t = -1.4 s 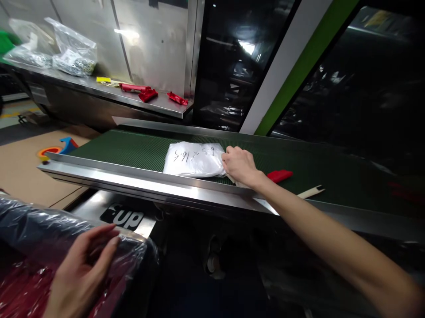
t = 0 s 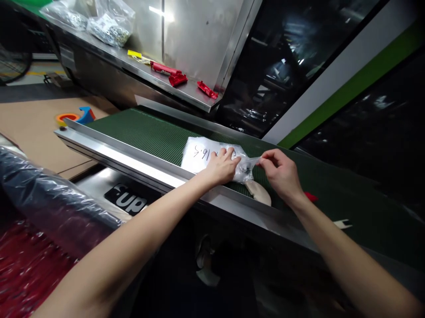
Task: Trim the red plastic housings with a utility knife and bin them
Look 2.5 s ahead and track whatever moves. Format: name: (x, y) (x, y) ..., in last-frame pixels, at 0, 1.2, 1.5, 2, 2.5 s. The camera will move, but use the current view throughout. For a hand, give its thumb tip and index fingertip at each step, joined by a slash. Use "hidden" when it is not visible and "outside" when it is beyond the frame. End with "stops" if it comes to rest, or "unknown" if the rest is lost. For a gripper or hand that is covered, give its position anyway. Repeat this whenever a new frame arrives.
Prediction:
small clear plastic bag: (250, 165) (304, 226) (304, 249) (293, 258) (288, 264)
left hand: (235, 170)/(238, 159) (298, 228)/(281, 240) (293, 240)/(280, 259) (302, 275)/(289, 282) (274, 256)/(261, 271)
right hand: (260, 160)/(258, 162) (316, 241)/(306, 219) (318, 233)/(318, 245) (299, 279)/(301, 283) (316, 198)/(313, 190)

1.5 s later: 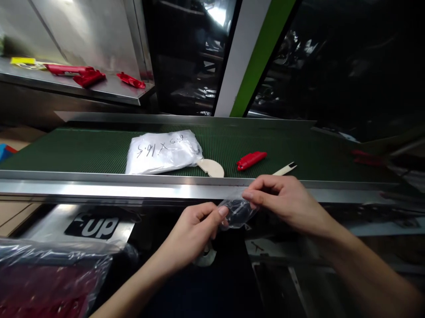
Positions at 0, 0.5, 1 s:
small clear plastic bag: (237, 211) (229, 222) (231, 228)
left hand: (227, 207)/(225, 227) (233, 235)/(229, 245) (216, 228)/(210, 245)
right hand: (242, 192)/(248, 202) (231, 239)/(235, 242) (260, 158)/(258, 151)

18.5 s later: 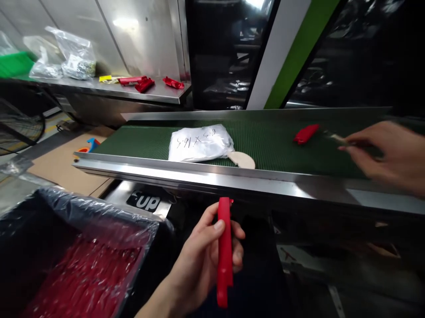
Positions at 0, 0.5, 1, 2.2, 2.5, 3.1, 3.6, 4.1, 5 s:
red plastic housing: (224, 252) (232, 244) (228, 238) (230, 266) (230, 267) (227, 269) (215, 253) (207, 241) (212, 262)
cream-handled utility knife: hidden (279, 249) (267, 253) (244, 222) (245, 223) (243, 223) (231, 253) (236, 265) (249, 222)
left hand: (223, 220)/(229, 210) (226, 223)/(225, 211) (222, 219)/(222, 209) (223, 231)/(236, 229) (223, 232)/(236, 229) (222, 232)/(233, 230) (211, 221)/(217, 216) (203, 213)/(209, 206) (227, 243)/(220, 233)

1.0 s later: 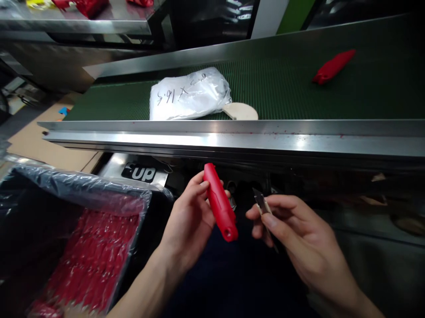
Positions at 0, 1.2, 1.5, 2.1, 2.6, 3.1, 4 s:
red plastic housing: (220, 202) (219, 235) (219, 236) (217, 236) (202, 221) (192, 208) (195, 233)
cream-handled utility knife: (266, 215) (239, 184) (239, 184) (236, 185) (222, 218) (228, 230) (244, 183)
left hand: (212, 183)/(213, 172) (212, 196)/(227, 192) (212, 197)/(227, 193) (211, 198)/(224, 194) (196, 186)/(205, 180) (186, 178)/(194, 169) (214, 210)/(207, 199)
right hand: (269, 220)/(263, 205) (276, 201)/(242, 182) (273, 202)/(244, 183) (268, 204)/(241, 185) (252, 231)/(216, 217) (243, 247)/(212, 232) (259, 198)/(226, 185)

